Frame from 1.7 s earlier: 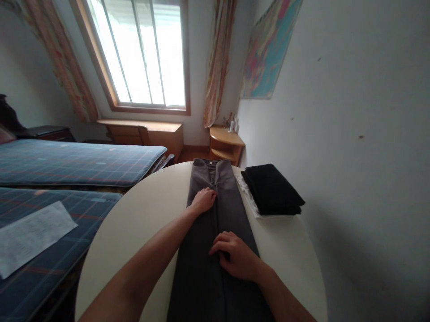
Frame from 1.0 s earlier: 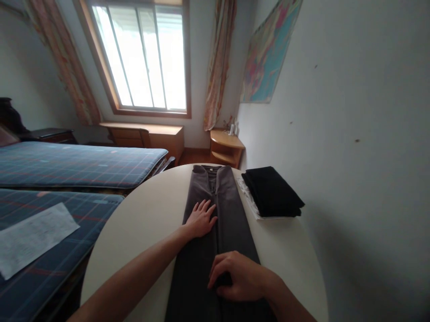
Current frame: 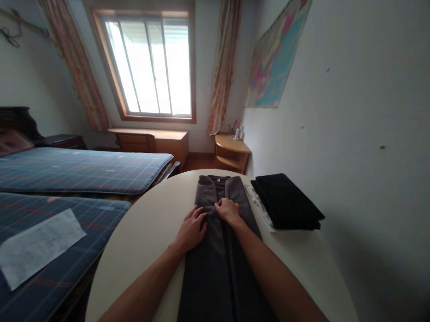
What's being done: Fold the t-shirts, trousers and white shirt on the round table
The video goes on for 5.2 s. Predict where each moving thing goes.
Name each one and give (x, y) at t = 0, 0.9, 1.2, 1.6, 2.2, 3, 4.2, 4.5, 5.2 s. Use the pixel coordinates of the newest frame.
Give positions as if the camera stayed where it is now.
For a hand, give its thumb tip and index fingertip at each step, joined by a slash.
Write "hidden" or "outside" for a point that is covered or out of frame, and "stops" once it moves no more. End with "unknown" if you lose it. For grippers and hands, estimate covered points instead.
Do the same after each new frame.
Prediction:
dark grey t-shirt: (223, 246) (219, 236) (218, 237) (223, 238) (225, 241) (224, 242) (226, 241) (226, 242) (230, 253)
left hand: (205, 223)/(208, 214) (205, 225)/(209, 213) (205, 225)/(209, 213) (206, 225)/(209, 213) (207, 228)/(212, 215) (206, 225)/(211, 213) (204, 224)/(208, 212) (207, 233)/(210, 218) (214, 283)/(223, 262)
right hand: (217, 204)/(219, 207) (199, 191)/(196, 185) (196, 187)/(199, 180) (224, 185)/(229, 180) (222, 189)/(225, 189) (217, 196)/(223, 197) (213, 206)/(217, 196) (214, 211)/(216, 200) outside/(220, 295)

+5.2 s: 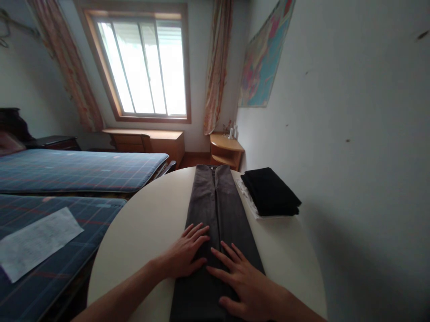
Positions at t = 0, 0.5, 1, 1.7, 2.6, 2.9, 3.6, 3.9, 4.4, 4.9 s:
dark grey t-shirt: (218, 234) (217, 235) (219, 232) (219, 226) (219, 231) (217, 221) (217, 219) (216, 231) (214, 255) (213, 261)
left hand: (204, 260)/(211, 243) outside/(199, 308) (192, 311)/(208, 282) (188, 254)/(199, 246) (194, 212)/(204, 208) (196, 201)/(203, 196) (198, 260)/(199, 251) (191, 282)/(194, 280) (204, 238)/(206, 226) (194, 265)/(200, 248)
right hand: (225, 307)/(207, 268) outside/(222, 298) (229, 289)/(225, 288) (253, 288)/(242, 268) (246, 219)/(238, 215) (237, 204)/(231, 196) (228, 262)/(221, 250) (231, 289)/(228, 286) (224, 241)/(221, 232) (228, 274)/(222, 252)

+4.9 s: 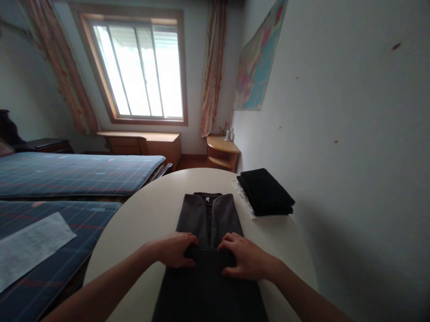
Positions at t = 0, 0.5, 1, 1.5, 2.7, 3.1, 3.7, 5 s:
dark grey t-shirt: (210, 261) (209, 262) (210, 261) (212, 246) (210, 246) (211, 246) (211, 244) (210, 241)
left hand: (191, 266)/(197, 249) (198, 265)/(206, 253) (198, 250)/(208, 241) (200, 191)/(209, 188) (205, 204)/(205, 196) (195, 199)/(192, 193) (190, 198)/(189, 196) (163, 253)/(176, 247)
right hand: (224, 274)/(219, 252) (222, 266)/(220, 258) (221, 250)/(220, 250) (225, 190)/(220, 189) (209, 205)/(210, 196) (222, 200)/(223, 194) (227, 199)/(226, 194) (249, 254)/(228, 245)

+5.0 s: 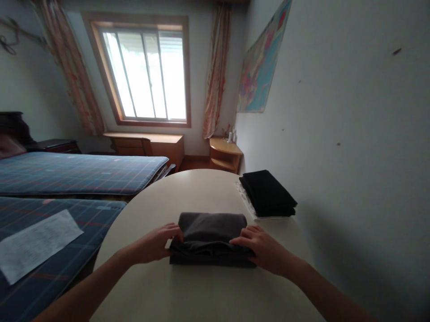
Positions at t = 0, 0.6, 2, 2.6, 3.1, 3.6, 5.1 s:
dark grey t-shirt: (212, 240) (213, 241) (210, 242) (225, 244) (248, 192) (271, 188) (273, 188)
left hand: (166, 249)/(179, 245) (208, 229)/(211, 216) (185, 215)/(185, 208) (193, 209)/(193, 203) (193, 220)/(195, 211) (193, 220)/(195, 211) (208, 223)/(208, 208)
right hand: (250, 253)/(230, 244) (214, 223)/(215, 218) (208, 221)/(213, 215) (225, 219)/(224, 214) (245, 173)/(247, 169) (273, 177)/(279, 181) (216, 220)/(220, 208)

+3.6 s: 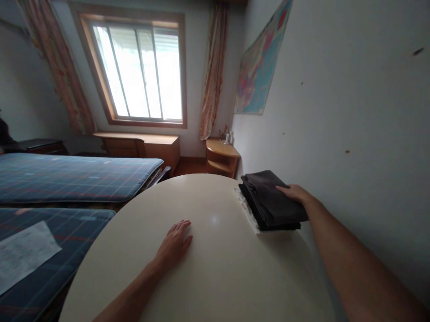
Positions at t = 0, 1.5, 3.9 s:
dark grey t-shirt: (274, 198) (277, 199) (241, 215)
left hand: (188, 236)/(191, 224) (206, 239)/(206, 221) (178, 160)/(186, 168)
right hand: (276, 186)/(282, 189) (215, 236)/(219, 220) (281, 134)/(278, 128)

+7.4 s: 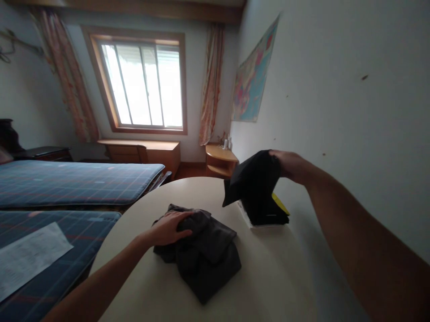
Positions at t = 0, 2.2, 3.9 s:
plain black garment: (253, 178) (192, 236) (170, 239)
black t-shirt with logo and yellow trim: (267, 212) (257, 203) (219, 202)
left hand: (190, 224)/(191, 212) (192, 214)/(191, 208) unknown
right hand: (267, 154)/(261, 158) (254, 199)/(261, 194) (262, 174)/(269, 178)

